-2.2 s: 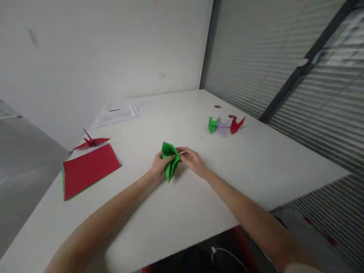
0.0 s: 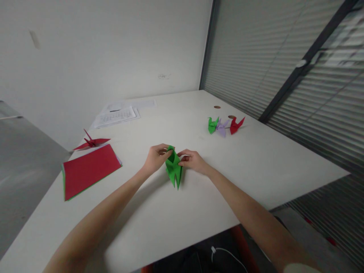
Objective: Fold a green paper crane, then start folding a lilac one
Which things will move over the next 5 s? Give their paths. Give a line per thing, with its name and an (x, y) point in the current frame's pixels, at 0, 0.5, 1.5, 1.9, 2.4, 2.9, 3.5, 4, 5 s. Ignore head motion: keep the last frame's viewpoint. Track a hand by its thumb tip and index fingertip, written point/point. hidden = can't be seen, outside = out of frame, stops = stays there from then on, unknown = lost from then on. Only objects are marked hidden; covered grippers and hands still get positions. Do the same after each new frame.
partly folded green origami paper: (174, 168) (177, 161) (177, 168) (178, 168) (178, 168) (175, 167) (172, 170) (174, 167) (179, 174)
left hand: (173, 152)/(175, 150) (175, 157)/(176, 150) (177, 165)/(179, 161) (176, 169)/(178, 167) (175, 160)/(175, 159) (173, 151)/(176, 150) (173, 149)/(174, 151) (168, 148)/(173, 154) (179, 157)/(181, 166)
right hand: (178, 165)/(177, 157) (180, 160)/(180, 153) (182, 165)/(178, 162) (183, 167)/(179, 166) (178, 167)/(178, 161) (177, 166)/(175, 157) (175, 169)/(176, 166) (178, 164)/(175, 159) (186, 157)/(187, 156)

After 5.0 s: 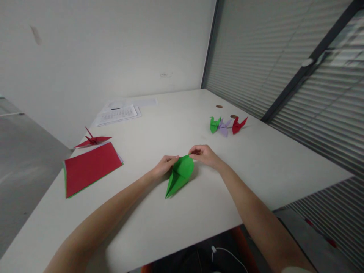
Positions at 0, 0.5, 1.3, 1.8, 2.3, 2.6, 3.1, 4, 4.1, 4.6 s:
partly folded green origami paper: (180, 174) (173, 177) (170, 176) (168, 175) (167, 177) stops
left hand: (180, 156)/(182, 165) (183, 161)/(183, 169) (180, 160)/(172, 168) (179, 160)/(173, 167) (180, 162)/(178, 167) (180, 161)/(174, 169) (178, 160)/(176, 165) stops
right hand: (188, 156)/(189, 156) (187, 162)/(188, 161) (186, 163)/(186, 165) (183, 161)/(183, 163) stops

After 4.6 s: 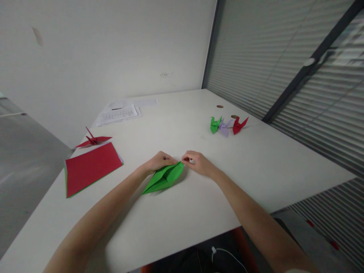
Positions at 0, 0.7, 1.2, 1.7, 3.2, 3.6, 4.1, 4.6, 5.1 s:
partly folded green origami paper: (166, 177) (167, 178) (169, 178) (170, 179) (184, 161) (184, 161) (182, 165) stops
left hand: (178, 163)/(177, 165) (178, 163)/(178, 166) (181, 162)/(180, 166) (181, 163)/(180, 167) (179, 166)/(179, 166) (178, 165)/(176, 165) (179, 165)/(185, 160) stops
right hand: (182, 161)/(183, 164) (185, 163)/(185, 164) (180, 160)/(182, 163) (181, 163)/(183, 163) (191, 162)/(192, 161) (191, 160)/(193, 161) (185, 164)/(185, 163) (189, 164)/(190, 162) (194, 164)/(192, 163)

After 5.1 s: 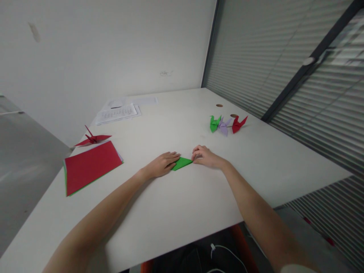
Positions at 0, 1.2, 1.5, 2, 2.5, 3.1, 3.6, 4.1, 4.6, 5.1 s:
partly folded green origami paper: (181, 163) (180, 162) (181, 162) (181, 161) (173, 181) (180, 181) (179, 181) (181, 182) stops
left hand: (175, 164)/(183, 157) (175, 164)/(183, 158) (176, 164)/(183, 156) (176, 163)/(182, 156) (183, 160)/(182, 165) (184, 160)/(183, 162) stops
right hand: (193, 162)/(192, 162) (189, 158)/(187, 156) (190, 159)/(190, 158) (190, 156)/(191, 154) (184, 157)/(180, 154) (181, 157)/(182, 156) stops

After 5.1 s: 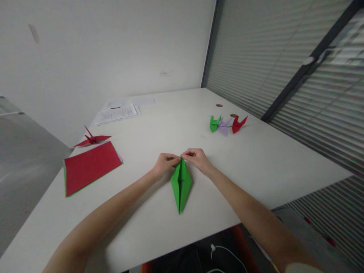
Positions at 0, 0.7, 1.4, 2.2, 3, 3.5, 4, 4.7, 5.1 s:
partly folded green origami paper: (181, 183) (183, 184) (179, 184) (188, 172) (188, 171) (183, 165) (184, 160) stops
left hand: (184, 158)/(182, 162) (184, 159)/(182, 162) (184, 159)/(183, 161) (195, 185)/(193, 177) (195, 186)/(192, 181) (185, 175)/(188, 168) (185, 175)/(185, 171) (180, 169)/(177, 173) (185, 173)/(183, 170)
right hand: (181, 157)/(181, 157) (180, 156)/(181, 157) (180, 155)/(180, 156) (186, 155)/(187, 155) (186, 153)/(189, 152) (186, 157)/(182, 157) (189, 149)/(185, 146) (191, 136)/(188, 134) (175, 149)/(175, 142)

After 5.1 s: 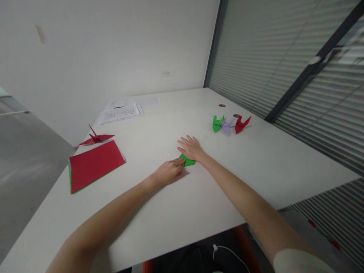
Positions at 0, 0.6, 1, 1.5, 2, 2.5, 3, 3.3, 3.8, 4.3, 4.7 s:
partly folded green origami paper: (187, 161) (189, 155) (184, 154) (179, 156) (178, 156) (179, 156) stops
left hand: (187, 173)/(186, 170) (183, 170)/(180, 172) (190, 173)/(191, 169) (193, 182)/(190, 161) (193, 182)/(189, 163) (192, 180)/(186, 164) (181, 165)/(181, 167) (180, 162)/(182, 161) stops
right hand: (177, 148)/(177, 141) (187, 142)/(188, 134) (185, 142)/(187, 134) (190, 140)/(193, 134) (180, 142)/(183, 138) (196, 154)/(194, 152) (194, 155)/(193, 154) (193, 153)/(193, 155) (190, 153)/(192, 153) (191, 149)/(192, 150) (187, 151)/(191, 147)

